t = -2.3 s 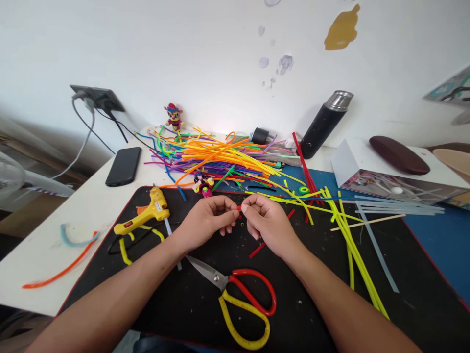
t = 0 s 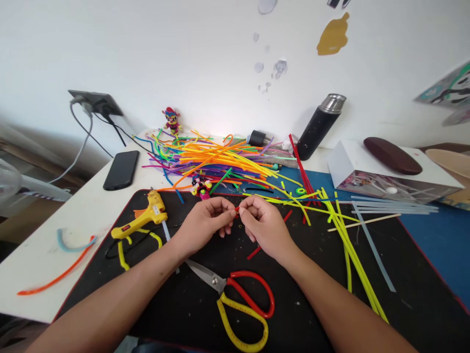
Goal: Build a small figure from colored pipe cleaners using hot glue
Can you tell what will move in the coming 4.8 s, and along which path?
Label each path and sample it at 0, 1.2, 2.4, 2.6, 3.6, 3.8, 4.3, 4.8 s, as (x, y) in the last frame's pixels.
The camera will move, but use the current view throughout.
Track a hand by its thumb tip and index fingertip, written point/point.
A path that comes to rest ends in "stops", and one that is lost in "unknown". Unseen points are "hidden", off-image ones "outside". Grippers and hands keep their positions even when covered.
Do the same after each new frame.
right hand: (238, 210)/(241, 213) (236, 217)/(232, 216) (240, 219)/(239, 222) (240, 217)/(238, 222) (239, 214)/(239, 219) (238, 213)/(239, 218) (237, 211)/(239, 215) (236, 216)/(239, 223)

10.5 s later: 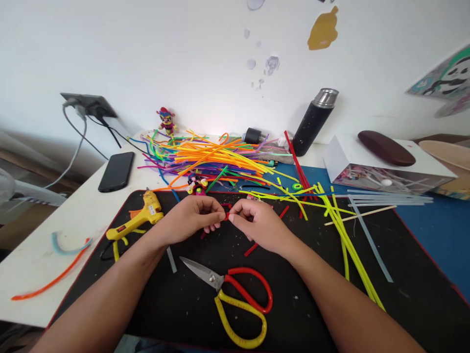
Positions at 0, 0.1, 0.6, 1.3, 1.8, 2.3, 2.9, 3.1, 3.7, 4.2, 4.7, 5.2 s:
short red pipe cleaner piece: (227, 215) (227, 212) (231, 210) (234, 207) (233, 209) (233, 210) (233, 209) (232, 210) (229, 208) (231, 210) (231, 211) (236, 209)
left hand: (229, 217)/(222, 222) (230, 214)/(222, 219) (234, 213)/(226, 219) (232, 210)/(227, 214) (235, 211)/(229, 216) (235, 211)/(229, 216) (233, 210)/(228, 214) (232, 211)/(228, 217) (229, 212)/(226, 218) (229, 216)/(228, 220) (231, 212)/(227, 218) (224, 202)/(226, 202)
right hand: (230, 218)/(232, 223) (228, 217)/(231, 221) (229, 217)/(233, 221) (234, 209)/(239, 213) (231, 213)/(235, 216) (231, 215)/(235, 221) (230, 213)/(234, 218) (230, 215)/(235, 220) (229, 213)/(233, 217) (233, 211)/(236, 217) (232, 210)/(233, 215) (241, 207)/(243, 213)

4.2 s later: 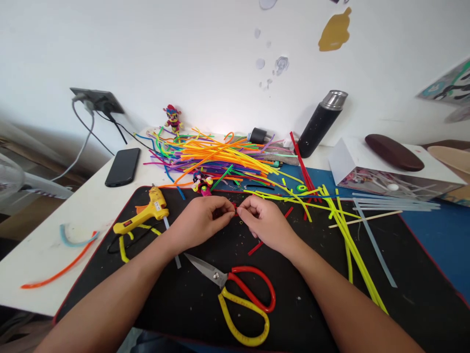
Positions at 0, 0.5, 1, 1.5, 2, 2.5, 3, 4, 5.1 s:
left hand: (234, 215)/(233, 219) (236, 210)/(232, 217) (230, 201)/(230, 201) (232, 202)/(233, 205) (235, 210)/(235, 215) (234, 213)/(232, 218) (228, 216)/(231, 218) (227, 208)/(230, 210) (227, 209)/(232, 209)

